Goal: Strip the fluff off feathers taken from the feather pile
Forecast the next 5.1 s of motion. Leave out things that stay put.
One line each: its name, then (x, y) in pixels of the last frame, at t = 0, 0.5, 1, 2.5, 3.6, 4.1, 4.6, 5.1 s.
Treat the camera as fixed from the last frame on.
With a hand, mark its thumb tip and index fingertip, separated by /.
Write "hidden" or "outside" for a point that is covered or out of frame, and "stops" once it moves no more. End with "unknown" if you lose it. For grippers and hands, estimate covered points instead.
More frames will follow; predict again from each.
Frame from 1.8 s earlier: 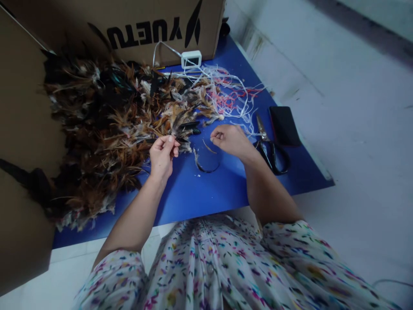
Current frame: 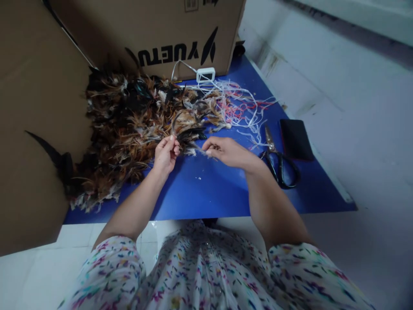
small bunch of feathers: (175, 126) (183, 128) (193, 136) (198, 136) (191, 132) (185, 129) (186, 130) (190, 133)
curved dark feather: (201, 151) (209, 144) (205, 132) (207, 135) hidden hidden hidden hidden
thin dark brown feather: hidden hidden hidden hidden (205, 153) (206, 149) (202, 141) (203, 145)
left hand: (176, 133)/(174, 139) (184, 137)/(181, 143) (193, 142)/(189, 150) (196, 146)/(194, 151) (191, 142)/(190, 147) (186, 138)/(184, 143) (189, 140)/(186, 145) (192, 142)/(188, 148)
right hand: (207, 152)/(204, 152) (205, 143)/(207, 135) (192, 146)/(199, 144) (192, 149)/(198, 146) (207, 151)/(212, 153) (210, 149)/(208, 153) (205, 144)/(203, 140) (203, 145)/(200, 139)

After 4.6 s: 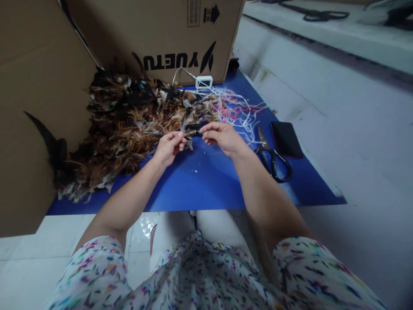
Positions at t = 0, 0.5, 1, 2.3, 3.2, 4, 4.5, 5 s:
small bunch of feathers: (185, 121) (189, 125) (189, 126) (191, 128) (192, 126) (194, 126) (180, 118) (173, 120)
thin dark brown feather: (200, 133) (201, 135) (199, 138) (199, 123) (200, 124) hidden hidden hidden
left hand: (187, 131)/(184, 136) (190, 134)/(186, 140) (189, 134)/(187, 139) (195, 138)/(191, 143) (197, 139)/(192, 145) (197, 140)/(193, 147) (183, 129)/(182, 133) (179, 128)/(178, 132)
right hand: (202, 136)/(201, 132) (201, 136)/(198, 131) (196, 139)/(195, 131) (193, 135)/(195, 133) (186, 136)/(192, 136) (188, 135)/(195, 141) (195, 135)/(196, 136) (193, 147)/(192, 149)

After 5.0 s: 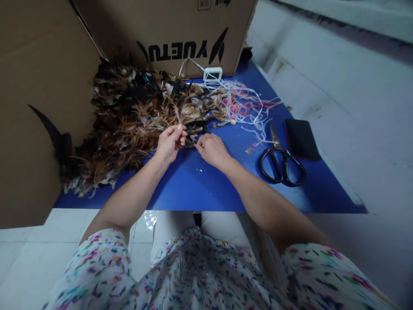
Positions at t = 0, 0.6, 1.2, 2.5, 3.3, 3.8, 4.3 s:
small bunch of feathers: (179, 115) (178, 114) (186, 115) (201, 120) (202, 121) (184, 111) (178, 108)
fluffy grey and tan feather: (192, 144) (204, 124) (211, 115) (207, 124) (205, 128) hidden hidden
left hand: (184, 124)/(184, 128) (185, 124)/(184, 129) (190, 126)/(188, 132) (195, 134)/(196, 137) (194, 136)/(196, 139) (183, 122)/(182, 128) (179, 118)/(179, 126)
right hand: (198, 145)/(197, 147) (205, 132)/(206, 128) (207, 126)/(211, 127) (195, 131)/(199, 137) (198, 133)/(200, 138) (200, 132)/(200, 135) (197, 146)/(193, 148)

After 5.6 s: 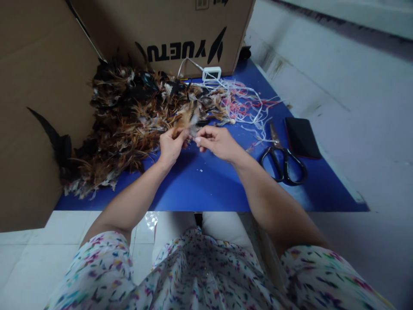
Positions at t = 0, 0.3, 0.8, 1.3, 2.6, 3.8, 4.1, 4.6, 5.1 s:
small bunch of feathers: (191, 119) (200, 118) (203, 124) (203, 124) (199, 120) (203, 123) (202, 122) (201, 119) (205, 119)
long orange-brown feather: (193, 130) (214, 112) (218, 119) (216, 122) (211, 131) (208, 138) (209, 137) (209, 128) (214, 127)
left hand: (191, 127)/(188, 134) (198, 132)/(194, 140) (203, 138)/(195, 147) (202, 137)/(194, 146) (198, 131)/(193, 141) (196, 138)/(195, 144) (196, 138)/(195, 144) (195, 135)/(195, 139) (200, 136)/(197, 142)
right hand: (192, 140)/(197, 142) (198, 130)/(206, 131) (204, 137)/(203, 136) (203, 139)/(201, 138) (198, 131)/(202, 135) (198, 135)/(198, 140) (195, 134)/(197, 140) (189, 137)/(196, 136) (193, 132)/(201, 138)

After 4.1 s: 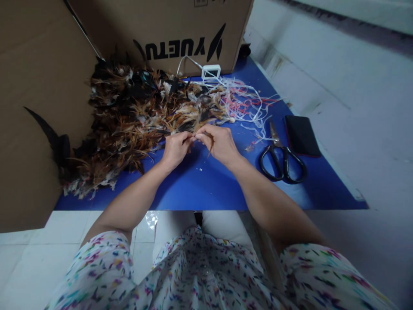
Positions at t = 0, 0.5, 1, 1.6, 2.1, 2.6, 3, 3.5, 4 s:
small bunch of feathers: (201, 121) (200, 118) (204, 117) (205, 118) (202, 116) (193, 113) (167, 100) (169, 101) (175, 103)
long orange-brown feather: (208, 136) (208, 127) (213, 126) (216, 125) hidden hidden hidden hidden hidden
grey-brown feather: hidden hidden hidden hidden hidden hidden (186, 138) (186, 140) (200, 106)
left hand: (196, 137)/(194, 144) (194, 134)/(194, 139) (199, 135)/(196, 141) (201, 138)/(199, 145) (202, 139)/(197, 144) (194, 127)/(190, 131) (172, 113)/(171, 120) (174, 115)/(173, 122) (179, 118)/(176, 125)
right hand: (194, 134)/(196, 140) (189, 136)/(196, 135) (192, 131)/(200, 137) (197, 131)/(200, 138) (194, 134)/(198, 137) (195, 132)/(196, 130) (192, 144)/(185, 142) (191, 146)/(185, 143) (203, 130)/(205, 123)

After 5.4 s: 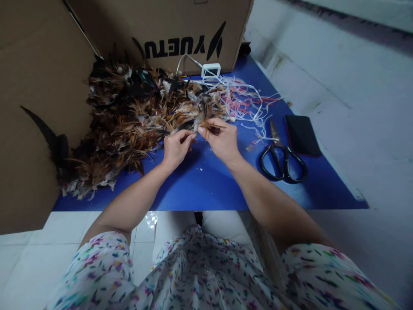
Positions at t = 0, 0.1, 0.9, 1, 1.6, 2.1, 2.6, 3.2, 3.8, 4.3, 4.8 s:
grey-brown feather: (208, 125) (208, 125) (207, 128) (207, 127) (205, 117) hidden hidden hidden hidden hidden hidden
right hand: (195, 126)/(199, 129) (195, 127)/(199, 129) (194, 130)/(196, 131) (196, 130)/(196, 130) (199, 128)/(200, 130) (192, 134)/(199, 138) (194, 132)/(196, 138) (196, 128)/(197, 137) (197, 130)/(198, 138) (194, 131)/(199, 139) (197, 132)/(200, 142)

